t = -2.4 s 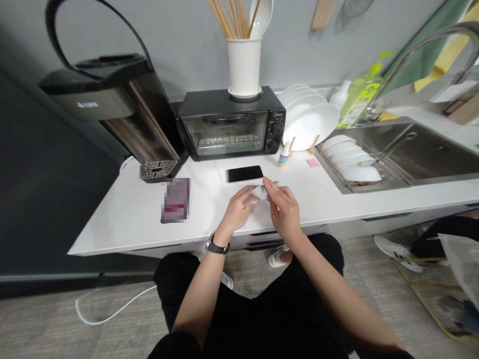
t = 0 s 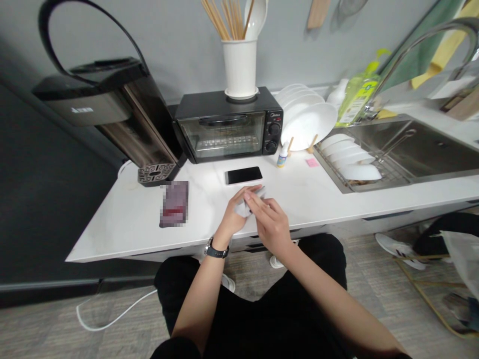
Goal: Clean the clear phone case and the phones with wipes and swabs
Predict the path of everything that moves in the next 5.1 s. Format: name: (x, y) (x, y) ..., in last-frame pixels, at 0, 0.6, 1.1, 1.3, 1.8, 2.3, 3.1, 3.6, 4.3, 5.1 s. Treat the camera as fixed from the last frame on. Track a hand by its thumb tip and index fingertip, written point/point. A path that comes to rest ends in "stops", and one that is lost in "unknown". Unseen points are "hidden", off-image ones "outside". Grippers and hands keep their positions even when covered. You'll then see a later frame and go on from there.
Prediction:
white cleaning wipe: (245, 205) (257, 197) (251, 199) (258, 195) (249, 203) (243, 208) (244, 203) (246, 206) (250, 201) (252, 202)
right hand: (261, 215)/(249, 197) (273, 206)/(263, 187) (272, 201)/(256, 187) (276, 200)/(265, 181) (270, 208)/(253, 192) (263, 217)/(249, 199) (267, 211)/(251, 196) (265, 215)/(249, 199) (274, 208)/(259, 190) (270, 211)/(259, 192)

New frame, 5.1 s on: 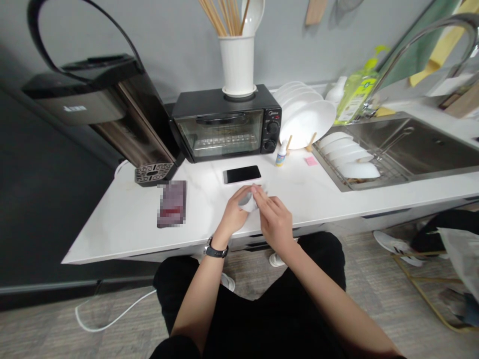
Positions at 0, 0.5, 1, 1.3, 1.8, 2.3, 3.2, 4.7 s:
white cleaning wipe: (250, 201) (246, 204) (250, 204) (257, 197) (253, 200) (248, 207) (294, 188) (235, 204)
left hand: (254, 199)/(261, 188) (255, 201)/(261, 187) (255, 202)/(261, 187) (253, 204)/(262, 189) (254, 204)/(261, 188) (257, 205)/(263, 189) (241, 210)/(247, 205) unknown
right hand: (269, 210)/(257, 191) (265, 212)/(253, 193) (267, 214)/(258, 193) (273, 205)/(263, 186) (271, 208)/(261, 189) (267, 215)/(253, 198) (299, 193)/(296, 182) (244, 227)/(228, 216)

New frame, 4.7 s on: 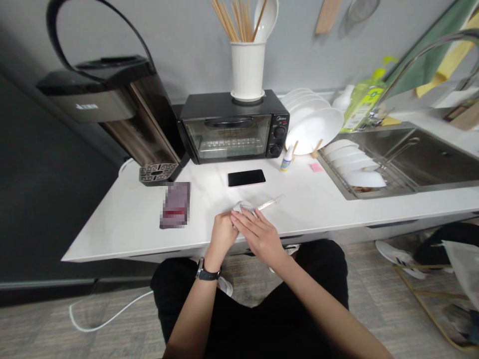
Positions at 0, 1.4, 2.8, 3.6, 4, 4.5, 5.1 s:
white cleaning wipe: (241, 208) (275, 197) (240, 212) (234, 214) (274, 195) (237, 212) (275, 196)
right hand: (249, 232)/(234, 220) (269, 219)/(267, 199) (254, 222)/(240, 213) (247, 227)/(234, 216) (280, 208)/(269, 197) (251, 223)/(237, 211) (277, 212)/(266, 199)

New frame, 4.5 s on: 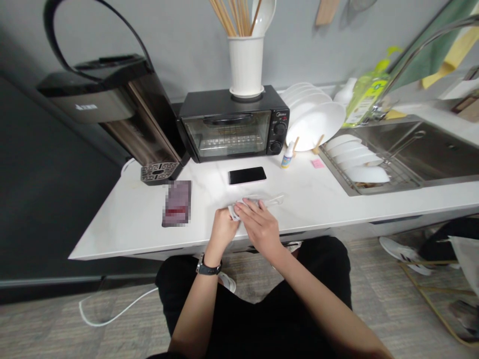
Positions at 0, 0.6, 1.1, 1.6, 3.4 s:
white cleaning wipe: (238, 209) (276, 193) (253, 202) (257, 206) (241, 208)
left hand: (241, 214)/(244, 221) (248, 213)/(252, 210) (245, 212)/(247, 215) unknown
right hand: (252, 221)/(238, 209) (278, 209)/(267, 196) (264, 211)/(250, 203) (265, 220)/(252, 207) (255, 220)/(242, 207)

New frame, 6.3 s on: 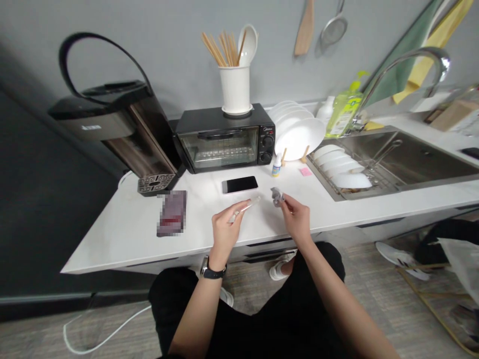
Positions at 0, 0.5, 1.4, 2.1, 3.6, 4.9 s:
white cleaning wipe: (276, 196) (233, 209) (254, 203) (255, 200) (246, 209) (252, 205)
left hand: (245, 212)/(249, 204) (239, 214)/(245, 218) (246, 214)/(252, 211) (243, 215)/(249, 215) (241, 216)/(249, 217) (244, 213)/(251, 206)
right hand: (283, 205)/(275, 194) (249, 224)/(230, 215) (266, 218)/(254, 203) (265, 218)/(250, 204) (259, 219)/(245, 208) (265, 216)/(255, 204)

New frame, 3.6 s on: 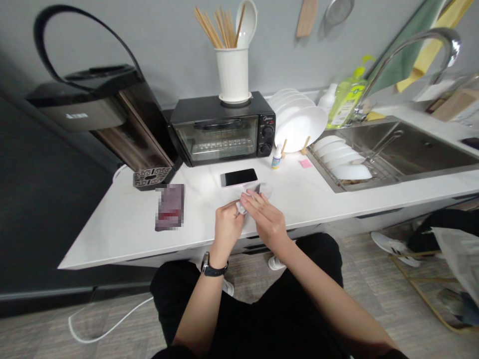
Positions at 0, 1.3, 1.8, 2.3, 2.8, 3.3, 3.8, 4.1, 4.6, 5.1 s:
clear phone case: (250, 197) (245, 203) (256, 200) (252, 205) (247, 211) (251, 207) stops
white cleaning wipe: (246, 201) (253, 198) (276, 201) (288, 200) (264, 201) (234, 215) (255, 197) (235, 208) (262, 195) (254, 211)
left hand: (242, 209)/(250, 210) (245, 206)/(252, 199) (260, 217)/(255, 193) unknown
right hand: (260, 212)/(246, 201) (267, 208)/(256, 197) (284, 193)/(280, 192) (292, 192)/(289, 189) (272, 204)/(265, 193) (243, 234)/(234, 218) (250, 214)/(251, 195) (236, 233)/(233, 211) (257, 212)/(257, 195) (258, 227)/(249, 211)

